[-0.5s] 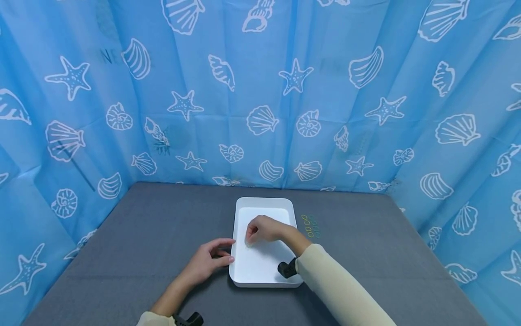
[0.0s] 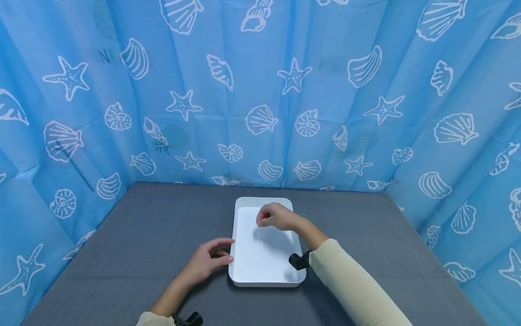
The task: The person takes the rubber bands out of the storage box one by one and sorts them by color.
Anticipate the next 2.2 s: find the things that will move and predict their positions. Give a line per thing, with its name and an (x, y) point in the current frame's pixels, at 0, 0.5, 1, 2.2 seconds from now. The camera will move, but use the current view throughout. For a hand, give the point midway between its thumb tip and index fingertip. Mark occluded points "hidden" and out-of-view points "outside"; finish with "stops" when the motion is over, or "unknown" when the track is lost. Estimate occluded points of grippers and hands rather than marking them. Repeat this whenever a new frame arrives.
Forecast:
small rubber band: (259, 225) (280, 217) (300, 227) (311, 240)
right hand: (264, 224) (284, 215) (306, 223) (317, 239)

